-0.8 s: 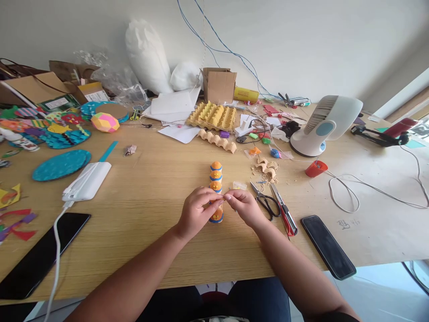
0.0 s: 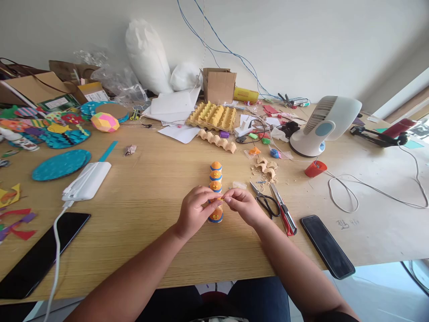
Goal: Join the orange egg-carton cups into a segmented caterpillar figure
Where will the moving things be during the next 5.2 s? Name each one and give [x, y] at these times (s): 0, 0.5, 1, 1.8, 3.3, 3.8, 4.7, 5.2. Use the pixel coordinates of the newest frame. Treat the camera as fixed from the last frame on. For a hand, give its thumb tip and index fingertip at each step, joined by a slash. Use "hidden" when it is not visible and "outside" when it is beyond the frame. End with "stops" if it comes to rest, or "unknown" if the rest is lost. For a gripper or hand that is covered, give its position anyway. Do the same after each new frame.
right hand: [225, 198]/[225, 200] [224, 196]/[225, 203] [224, 197]/[224, 201] [224, 194]/[224, 205] [231, 188]/[238, 199] [222, 197]/[221, 204] stops

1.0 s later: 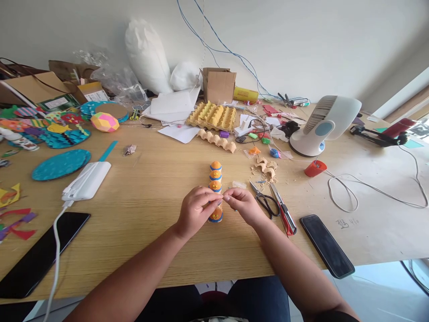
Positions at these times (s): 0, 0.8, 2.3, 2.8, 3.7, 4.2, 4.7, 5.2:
right hand: [224, 197]/[224, 200] [224, 194]/[224, 205] [231, 187]/[238, 199] [221, 196]/[221, 204] [222, 195]/[222, 200] [222, 196]/[223, 202] [221, 197]/[224, 201] [224, 194]/[225, 199]

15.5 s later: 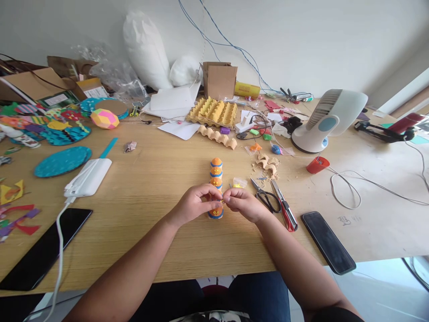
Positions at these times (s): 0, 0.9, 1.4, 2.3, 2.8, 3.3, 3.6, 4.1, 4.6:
left hand: [222, 203]/[220, 200] [222, 200]/[221, 200] [222, 200]/[221, 199] [222, 198]/[220, 201] [222, 199]/[220, 201] [222, 199]/[221, 200] [221, 197]/[220, 198] stops

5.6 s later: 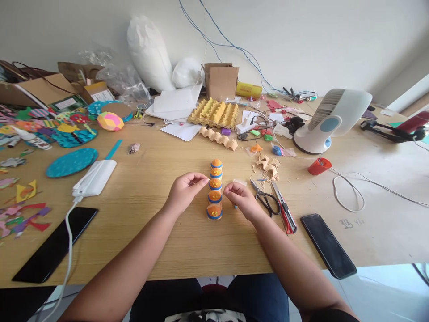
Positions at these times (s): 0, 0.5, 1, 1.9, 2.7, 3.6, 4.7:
small piece of yellow clay: [208, 180] [214, 163] [215, 163] [213, 161] [215, 162] [215, 164] hidden
left hand: [208, 178]/[206, 179] [215, 163]/[212, 164] [215, 163]/[213, 164] [215, 161]/[212, 161] [216, 161]/[213, 161] [211, 160]/[210, 161] [213, 195]/[219, 190]
right hand: [222, 190]/[225, 194] [223, 190]/[225, 193] [223, 191]/[225, 194] [222, 191]/[224, 194] [222, 191]/[224, 194] [222, 190]/[224, 193] [221, 181]/[221, 182]

